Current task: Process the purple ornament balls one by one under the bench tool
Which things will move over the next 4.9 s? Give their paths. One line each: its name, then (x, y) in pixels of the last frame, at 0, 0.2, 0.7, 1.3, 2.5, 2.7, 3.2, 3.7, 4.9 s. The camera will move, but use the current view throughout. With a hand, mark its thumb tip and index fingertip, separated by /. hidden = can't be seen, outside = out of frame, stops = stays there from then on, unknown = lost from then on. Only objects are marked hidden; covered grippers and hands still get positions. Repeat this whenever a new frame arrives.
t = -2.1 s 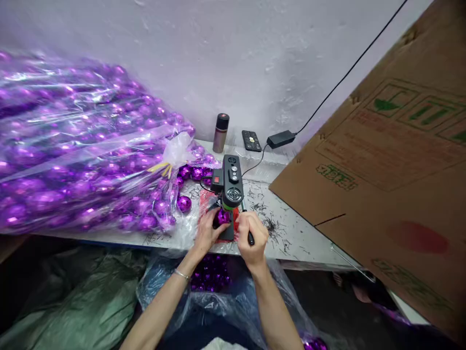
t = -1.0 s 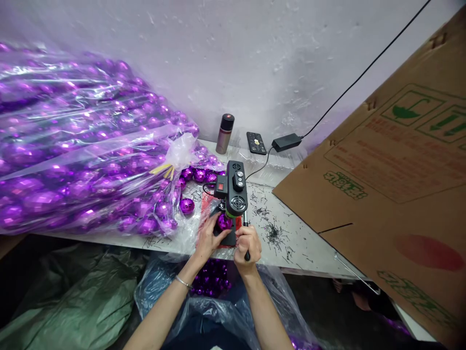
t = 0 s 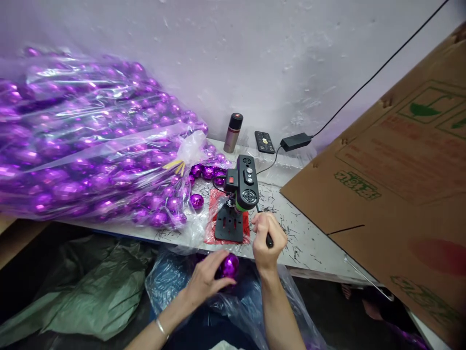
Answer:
purple ornament ball: (196, 202) (196, 202) (196, 202) (208, 204) (233, 218) (234, 218) (232, 218) (232, 218) hidden
black drill press lever handle: (268, 238) (266, 239) (263, 241) (267, 238) (265, 241) (257, 246) (255, 249) (248, 246) (265, 242)
left hand: (233, 279)/(228, 250) (234, 293)/(230, 266) (197, 187)/(196, 190) (204, 196)/(210, 199) (236, 226)/(228, 209) (236, 226)/(229, 210) (236, 226)/(229, 210) (235, 225)/(228, 211) (214, 234)/(222, 227)
right hand: (262, 219)/(253, 233) (261, 221)/(253, 236) (258, 222)/(249, 232) (260, 219)/(252, 232) (258, 223)/(249, 232) (253, 230)/(246, 239) (253, 235)/(245, 241) (248, 236)/(241, 241) (259, 223)/(250, 232)

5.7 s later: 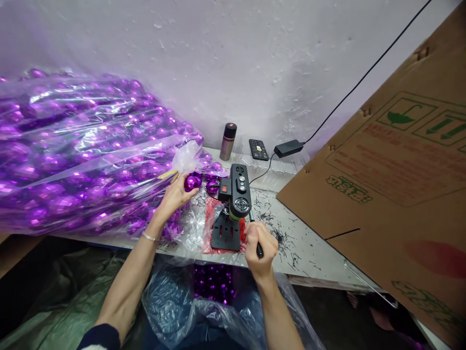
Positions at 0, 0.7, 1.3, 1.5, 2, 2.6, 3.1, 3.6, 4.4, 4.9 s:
purple ornament ball: (191, 183) (224, 226) (228, 226) (228, 227) (228, 227) (229, 227) (226, 296) hidden hidden hidden
purple ornament ball: hidden (199, 192) (199, 192) (199, 192) (199, 192) (199, 192) (199, 192) (199, 192) (209, 225) (226, 223)
black drill press lever handle: (258, 249) (262, 245) (256, 253) (251, 256) (250, 258) (260, 253) (258, 250) (256, 251) (262, 245) (260, 247)
left hand: (198, 189)/(190, 175) (227, 230)/(219, 218) (231, 233)/(224, 218) (232, 234)/(225, 218) (232, 234)/(225, 219) (232, 232)/(225, 217) (233, 316)/(225, 287) (203, 207)/(202, 208) (207, 223)/(206, 218) (230, 230)/(222, 216)
right hand: (252, 229)/(244, 241) (253, 224)/(247, 239) (251, 233)/(242, 243) (248, 240)/(240, 247) (248, 243)/(239, 249) (253, 232)/(244, 243) (253, 231)/(245, 245) (251, 232)/(243, 246) (254, 225)/(247, 240) (253, 228)/(244, 238)

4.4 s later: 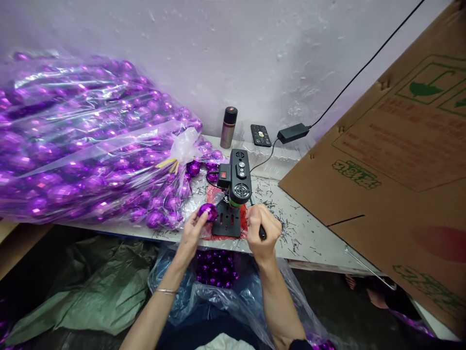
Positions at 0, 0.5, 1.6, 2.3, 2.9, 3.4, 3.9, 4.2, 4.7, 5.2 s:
purple ornament ball: (208, 213) (227, 211) (229, 217) (230, 216) (226, 214) hidden hidden hidden hidden hidden
purple ornament ball: (213, 176) (213, 176) (213, 176) (213, 176) (213, 176) (213, 176) (201, 182) (193, 186) (223, 212) (230, 214)
black drill press lever handle: (261, 231) (259, 233) (250, 243) (251, 244) (264, 229) (257, 236) (256, 237) (261, 229) (260, 231) (259, 236)
left hand: (206, 212)/(206, 206) (230, 218)/(222, 204) (232, 223)/(227, 208) (232, 224)/(227, 208) (230, 223)/(222, 206) (220, 247)/(223, 239) unknown
right hand: (253, 211)/(246, 226) (252, 214)/(243, 225) (247, 228)/(239, 235) (249, 231)/(240, 238) (255, 211)/(247, 228) (252, 217)/(244, 230) (251, 217)/(244, 231) (252, 210)/(248, 227) (253, 211)/(247, 226) (251, 217)/(243, 228)

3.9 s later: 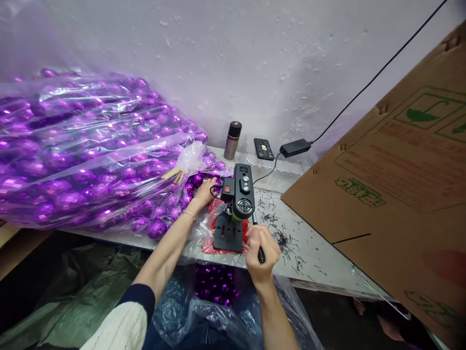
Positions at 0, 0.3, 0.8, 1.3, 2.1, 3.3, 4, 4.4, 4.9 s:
purple ornament ball: (205, 193) (197, 197) (226, 224) (232, 227) (232, 228) (230, 288) hidden hidden hidden
purple ornament ball: hidden hidden (197, 205) (197, 205) (197, 205) (197, 205) (199, 205) (205, 211) (203, 206)
black drill press lever handle: (260, 254) (266, 246) (265, 248) (263, 253) (253, 259) (263, 252) (259, 253) (260, 252) (266, 246)
right hand: (255, 233)/(247, 247) (257, 225)/(251, 243) (257, 226)/(250, 242) (255, 232)/(246, 243) (249, 244)/(241, 250) (256, 230)/(248, 245) (254, 233)/(246, 247) (255, 230)/(247, 243) (257, 223)/(252, 241)

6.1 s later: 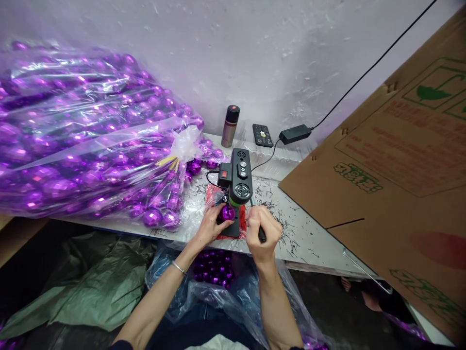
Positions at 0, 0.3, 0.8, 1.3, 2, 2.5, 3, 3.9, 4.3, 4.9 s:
purple ornament ball: (229, 212) (229, 213) (228, 213) (228, 213) (228, 214) (223, 264) hidden hidden hidden hidden
purple ornament ball: (194, 167) (194, 167) (194, 167) (194, 167) (194, 167) (194, 167) (194, 167) (201, 170) (180, 188) (222, 216)
black drill press lever handle: (261, 232) (261, 234) (250, 242) (250, 243) (255, 240) (257, 235) stops
left hand: (231, 220)/(227, 204) (233, 221)/(228, 203) (233, 221)/(228, 204) (232, 221)/(228, 206) (232, 221)/(227, 205) (228, 278)/(222, 249) unknown
right hand: (253, 212)/(245, 225) (253, 214)/(244, 226) (247, 226)/(238, 234) (247, 230)/(239, 235) (250, 222)/(241, 233) (251, 216)/(243, 229) (250, 218)/(241, 228) (249, 219)/(240, 230) (249, 218)/(241, 228) (249, 218)/(239, 225)

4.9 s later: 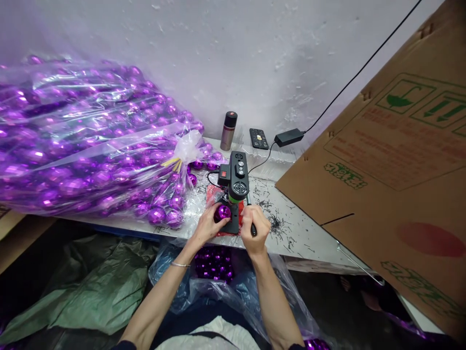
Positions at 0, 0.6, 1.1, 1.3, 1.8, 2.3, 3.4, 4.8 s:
left hand: (227, 218)/(222, 205) (233, 217)/(227, 203) (233, 219)/(226, 204) (233, 220)/(226, 205) (233, 220)/(225, 205) (231, 218)/(225, 204) (230, 217)/(225, 204) (201, 164)/(202, 162)
right hand: (248, 212)/(239, 219) (248, 212)/(240, 221) (247, 216)/(240, 225) (246, 220)/(238, 228) (246, 223)/(238, 229) (244, 222)/(237, 229) (250, 207)/(242, 219) (250, 207)/(243, 218)

